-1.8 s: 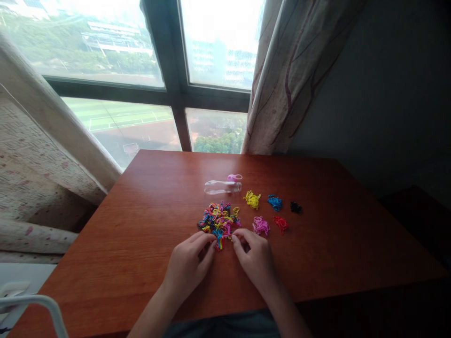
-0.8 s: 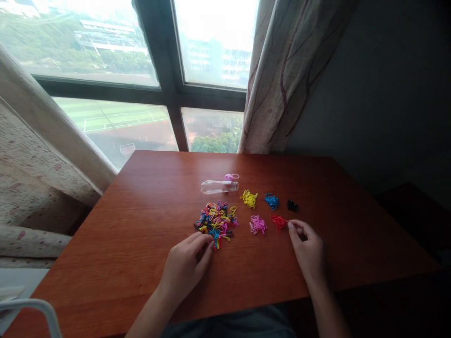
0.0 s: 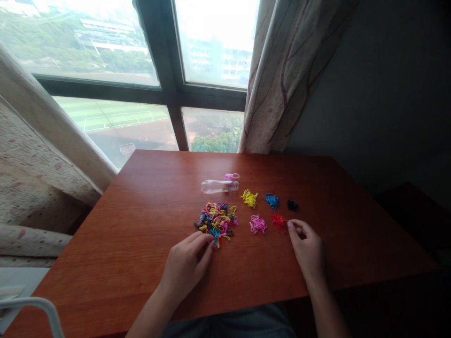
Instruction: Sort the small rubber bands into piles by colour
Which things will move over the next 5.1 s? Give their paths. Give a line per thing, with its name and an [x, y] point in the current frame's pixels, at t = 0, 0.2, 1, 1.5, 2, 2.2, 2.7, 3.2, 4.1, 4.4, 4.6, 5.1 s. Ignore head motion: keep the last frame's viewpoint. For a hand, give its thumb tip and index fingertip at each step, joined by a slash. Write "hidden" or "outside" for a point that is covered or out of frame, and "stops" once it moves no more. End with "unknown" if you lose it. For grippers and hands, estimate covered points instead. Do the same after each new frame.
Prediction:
blue rubber band: hidden hidden hidden hidden [216, 236] [216, 236] [215, 237] [215, 236] [259, 207] [275, 198] hidden hidden
left hand: [211, 244]/[215, 244] [212, 245]/[215, 244] [212, 244]/[215, 244] [212, 244]/[214, 244] [210, 241]/[214, 237] [213, 240]/[215, 238] [213, 239]/[216, 239] [212, 240]/[215, 240] [256, 209]/[256, 209] [279, 197]/[277, 188] [275, 196]/[273, 188] [221, 221]/[224, 220]
right hand: [289, 222]/[289, 224] [288, 224]/[288, 226] [290, 234]/[288, 237] [270, 239]/[264, 241] [241, 248]/[235, 252] [241, 248]/[235, 252] [241, 248]/[235, 252] [240, 247]/[234, 251] [241, 245]/[237, 254] [241, 245]/[235, 251] [241, 246]/[235, 251] [237, 250]/[231, 249]

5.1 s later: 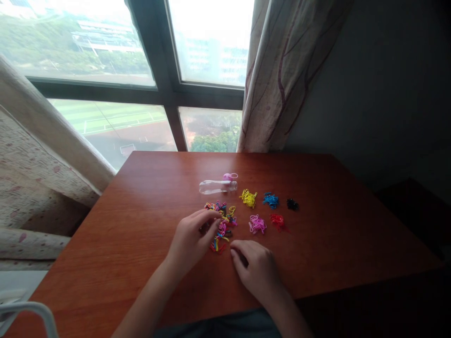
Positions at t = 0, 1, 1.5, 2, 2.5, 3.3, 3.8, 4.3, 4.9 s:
red rubber band: [225, 249] [226, 249] [281, 228] hidden hidden hidden hidden hidden hidden
black rubber band: hidden [228, 234] [228, 234] [228, 234] [229, 235] [229, 238] [226, 241] [229, 243] [293, 206]
left hand: [219, 222]/[222, 221] [207, 239]/[210, 237] stops
right hand: [236, 251]/[230, 250] [234, 254]/[230, 257] [285, 231]/[285, 231] [283, 231]/[281, 231] [238, 239]/[232, 235] [236, 241]/[232, 245] [234, 244]/[228, 243] [236, 245]/[232, 248] [297, 206]/[297, 209]

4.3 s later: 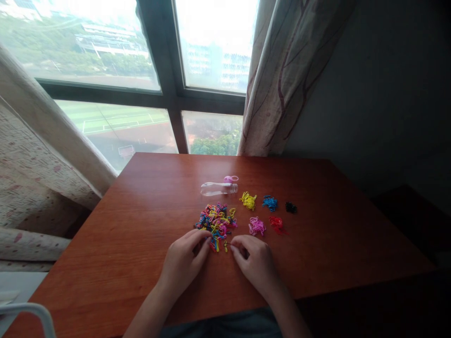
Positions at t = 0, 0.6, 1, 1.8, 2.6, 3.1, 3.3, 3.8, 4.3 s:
black rubber band: [230, 244] [292, 209] [292, 210] hidden hidden hidden hidden hidden hidden
right hand: [237, 247]/[232, 249] [295, 209]/[296, 212] [295, 211]/[294, 210] [239, 244]/[234, 246] [240, 245]/[234, 248] [240, 245]/[235, 248] [240, 245]/[235, 248] [225, 247]/[220, 242] [222, 240]/[216, 240]

